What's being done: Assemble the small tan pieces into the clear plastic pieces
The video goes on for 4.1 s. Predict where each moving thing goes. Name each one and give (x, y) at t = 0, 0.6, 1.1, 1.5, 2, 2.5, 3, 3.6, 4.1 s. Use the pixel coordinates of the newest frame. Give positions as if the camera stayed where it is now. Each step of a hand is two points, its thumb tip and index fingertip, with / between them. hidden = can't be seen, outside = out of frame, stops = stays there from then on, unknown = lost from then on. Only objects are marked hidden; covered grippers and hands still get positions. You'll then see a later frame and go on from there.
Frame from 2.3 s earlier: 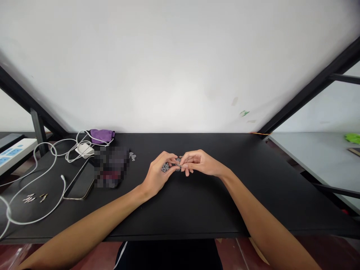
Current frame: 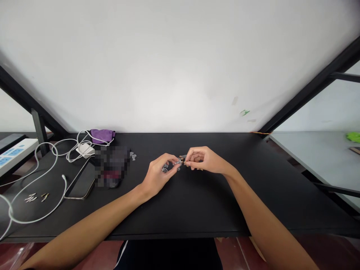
small clear plastic piece: (179, 163) (181, 165) (181, 167) (181, 168) (168, 160) (164, 165) hidden hidden hidden
left hand: (179, 165)/(179, 162) (181, 169)/(181, 165) (182, 170)/(182, 165) (182, 170)/(183, 166) (169, 158)/(169, 158) (165, 162)/(167, 162) (167, 167)/(169, 166) (179, 172)/(186, 171) (175, 166)/(181, 164)
right hand: (186, 165)/(188, 163) (186, 167)/(187, 164) (186, 171)/(184, 167) (186, 172)/(184, 171) (189, 171)/(187, 170) (186, 168)/(183, 167) (191, 167)/(190, 165) (188, 161)/(189, 161) (190, 159)/(192, 160)

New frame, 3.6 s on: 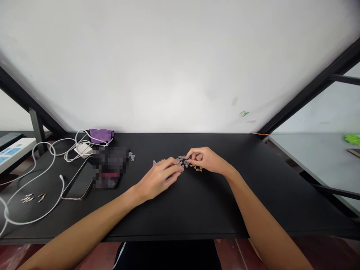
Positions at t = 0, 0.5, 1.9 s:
left hand: (178, 173)/(185, 172) (174, 167)/(180, 164) (177, 168)/(181, 164)
right hand: (187, 161)/(188, 161) (189, 160)/(191, 160) (183, 169)/(183, 166)

